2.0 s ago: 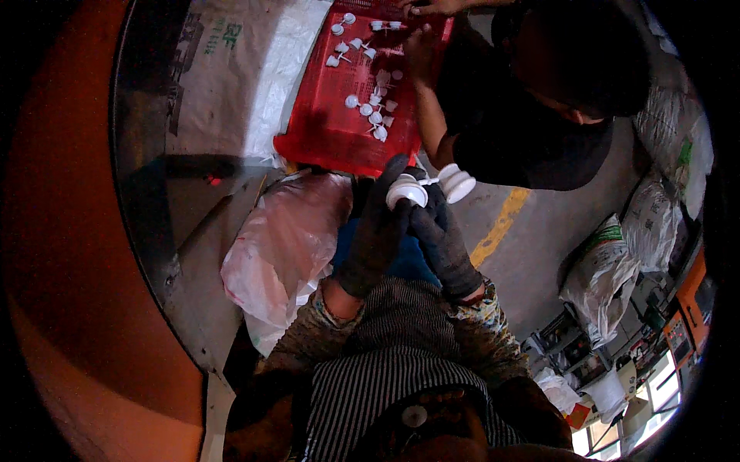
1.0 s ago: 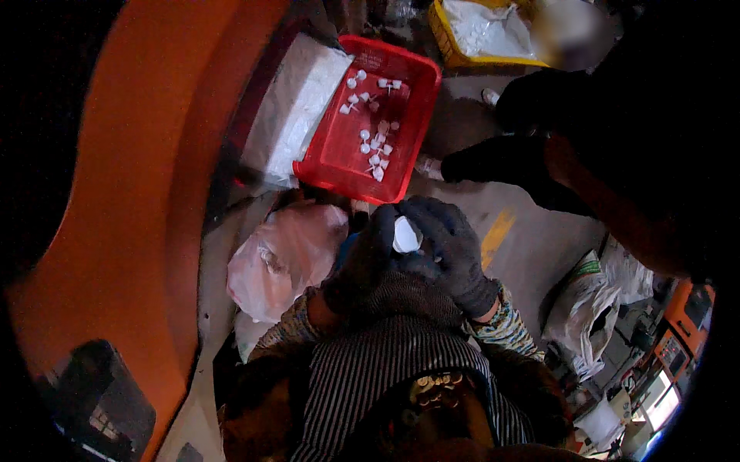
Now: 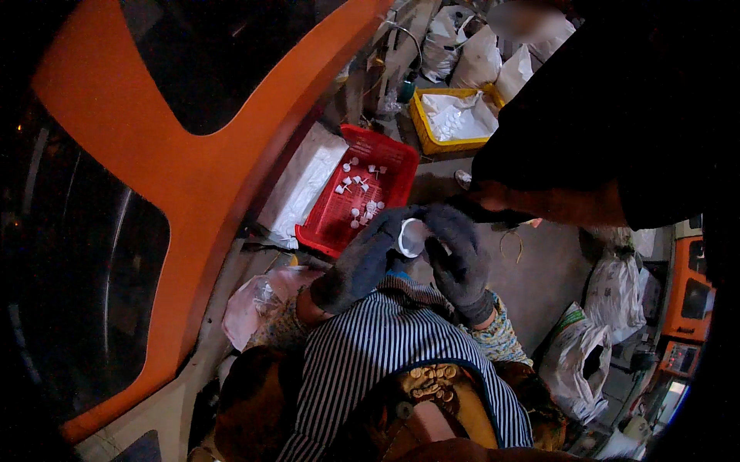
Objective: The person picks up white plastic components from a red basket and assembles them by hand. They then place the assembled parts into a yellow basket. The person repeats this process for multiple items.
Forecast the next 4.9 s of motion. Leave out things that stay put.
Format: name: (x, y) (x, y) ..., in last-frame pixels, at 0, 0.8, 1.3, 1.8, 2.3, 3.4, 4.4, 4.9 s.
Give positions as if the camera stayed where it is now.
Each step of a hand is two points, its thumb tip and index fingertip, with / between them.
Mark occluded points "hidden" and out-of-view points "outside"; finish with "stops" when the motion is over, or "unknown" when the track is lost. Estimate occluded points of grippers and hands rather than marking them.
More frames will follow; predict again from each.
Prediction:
pair of white plastic caps on a sprue: (410, 237) (399, 241) (396, 242) (403, 248) (398, 228) (402, 236) (412, 241) (407, 241)
left hand: (400, 227)/(417, 217) (421, 255)/(412, 216) (412, 251)/(411, 226) (402, 229)/(397, 217) (391, 211)/(403, 201) (386, 203)/(413, 216) (409, 230)/(411, 218) (416, 224)/(416, 215)
right hand: (429, 248)/(428, 221) (414, 245)/(415, 220) (414, 245)/(409, 206) (412, 230)/(402, 202) (403, 247)/(404, 205) (416, 236)/(413, 220) (421, 215)/(417, 209) (416, 220)/(416, 201)

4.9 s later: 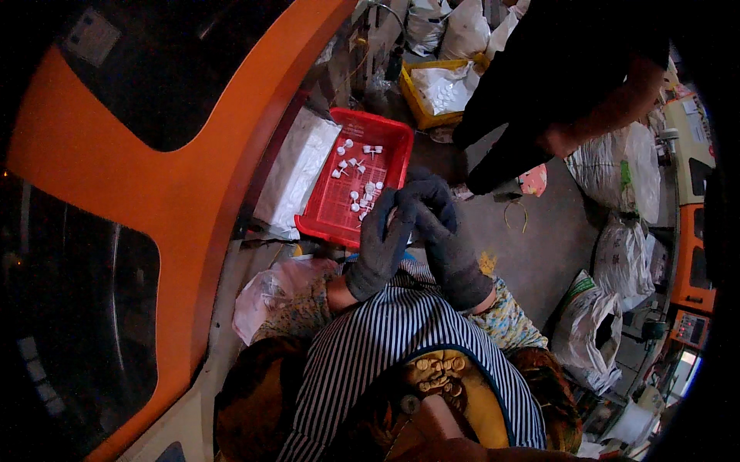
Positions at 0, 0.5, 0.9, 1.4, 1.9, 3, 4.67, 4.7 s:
pair of white plastic caps on a sprue: (403, 230) (394, 231) (400, 221) (395, 202) (396, 201) (396, 212) (516, 140) (516, 135)
left hand: (411, 212)/(411, 201) (399, 232)/(402, 219) (389, 211)/(395, 201) (381, 179)/(402, 182) (394, 195)/(397, 179) (410, 250)/(424, 204) (526, 144)/(520, 120) (524, 138)/(517, 116)
right hand: (411, 208)/(409, 187) (407, 231)/(388, 201) (404, 217)/(396, 191) (413, 200)/(410, 184) (406, 196)/(406, 179) (396, 219)/(386, 185) (526, 145)/(493, 117) (523, 138)/(492, 112)

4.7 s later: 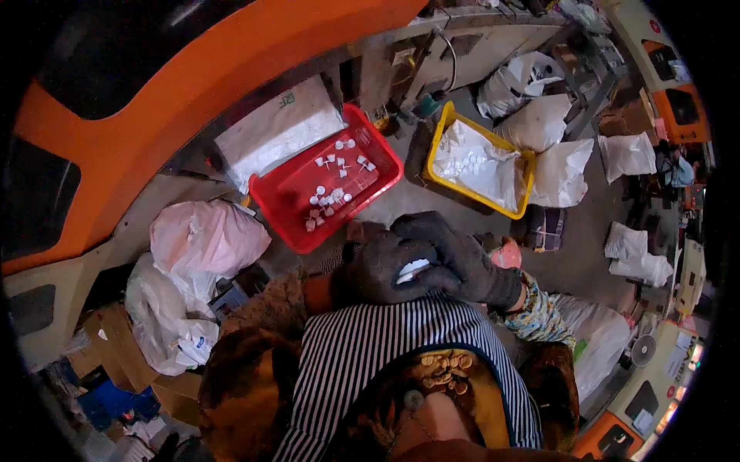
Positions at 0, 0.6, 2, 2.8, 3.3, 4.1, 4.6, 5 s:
pair of white plastic caps on a sprue: (413, 270) (414, 144) (500, 141) (430, 105) (466, 113) (456, 148) (444, 145) (451, 151)
left hand: (430, 278)/(438, 253) (385, 145)/(396, 127) (506, 155)/(497, 124) (452, 123)/(413, 88) (491, 128)/(452, 92) (460, 146)/(412, 104) (463, 147)/(424, 114) (473, 164)/(436, 117)
right hand: (414, 281)/(402, 228) (434, 155)/(405, 107) (498, 156)/(477, 111) (445, 85)/(409, 82) (472, 106)/(429, 94) (458, 135)/(424, 111) (466, 150)/(425, 115) (473, 154)/(433, 133)

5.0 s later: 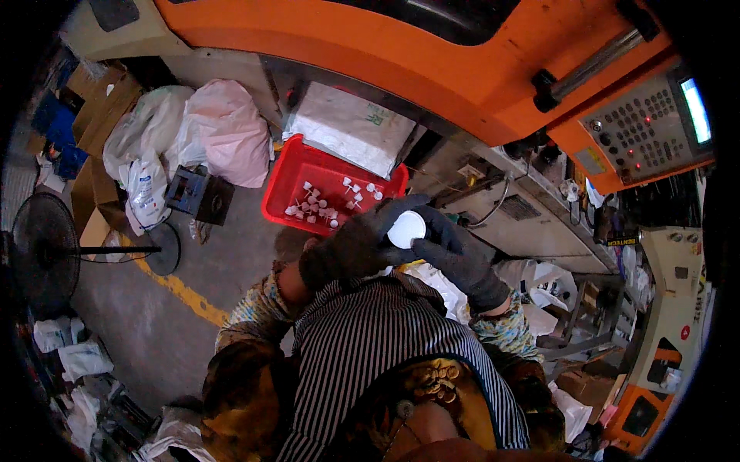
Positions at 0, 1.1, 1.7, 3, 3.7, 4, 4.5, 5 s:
pair of white plastic caps on a sprue: (406, 230) (419, 249) (428, 228) hidden hidden (308, 177) hidden hidden
left hand: (412, 255)/(421, 199) (409, 268)/(418, 211) (417, 236)/(426, 202) (409, 275)/(412, 254) (356, 255)/(354, 247) (308, 206)/(309, 188) (290, 239)/(293, 233) (293, 223)/(295, 218)
right hand: (418, 245)/(409, 209) (426, 268)/(432, 218) (425, 242)/(434, 196) (414, 280)/(412, 255) (356, 275)/(365, 248) (349, 346)/(357, 344) (312, 366)/(320, 366) (375, 353)/(380, 356)

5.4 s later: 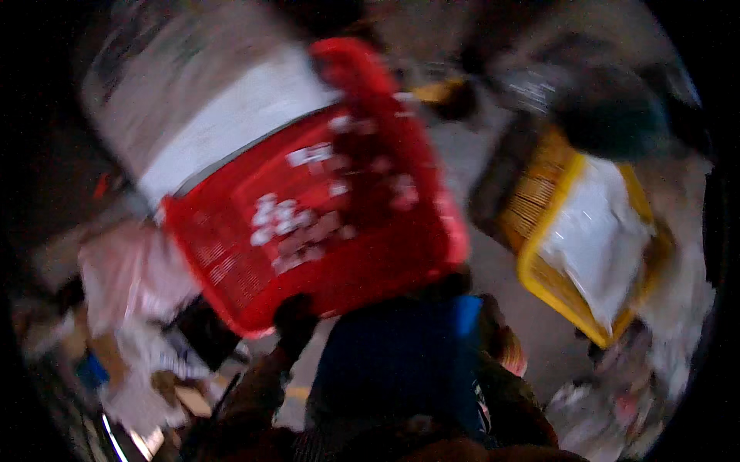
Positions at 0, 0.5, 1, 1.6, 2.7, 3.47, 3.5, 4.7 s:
small stool with pink cushion: (509, 352) hidden hidden hidden hidden hidden hidden (483, 362)
pair of white plastic caps on a sprue: (349, 125) (349, 125) (349, 125) (349, 125) (349, 125) (345, 141) (345, 141) hidden
left hand: (313, 314)/(308, 300) (287, 243)/(289, 236) (275, 201)/(273, 199) (248, 253)/(253, 245) (270, 258)/(265, 247) (354, 157)/(352, 141) (346, 166)/(344, 152) (268, 245)/(271, 237)
right hand: (503, 328)/(510, 319) (493, 307)/(499, 296) (498, 308)/(503, 297) (512, 297)/(514, 280) (503, 295)/(499, 287) (492, 290)/(492, 279) (491, 288)/(490, 276) (574, 227)/(582, 214)

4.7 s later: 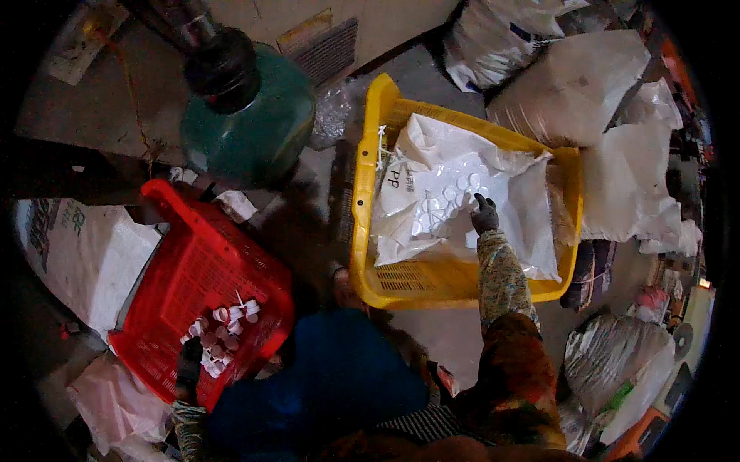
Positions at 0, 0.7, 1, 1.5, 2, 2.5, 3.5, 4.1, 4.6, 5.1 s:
pair of white plastic caps on a sprue: hidden hidden hidden hidden hidden hidden outside (230, 443) (272, 451) outside
white plastic disc with branched sprue: hidden hidden hidden hidden hidden hidden hidden (426, 308) outside outside
left hand: (197, 349)/(199, 342) (167, 301)/(175, 294) (124, 290)/(130, 269) (195, 349)/(197, 348) (200, 342)/(191, 340) (199, 339)/(197, 343) outside (221, 443)/(222, 427) (283, 448)/(255, 449) outside
right hand: (472, 210)/(476, 193) (488, 199)/(490, 192) (474, 217)/(473, 202) (448, 196)/(451, 192) (459, 193)/(464, 192) (466, 195)/(470, 187) (457, 189)/(460, 180) (428, 316)/(420, 291) outside/(340, 461) outside

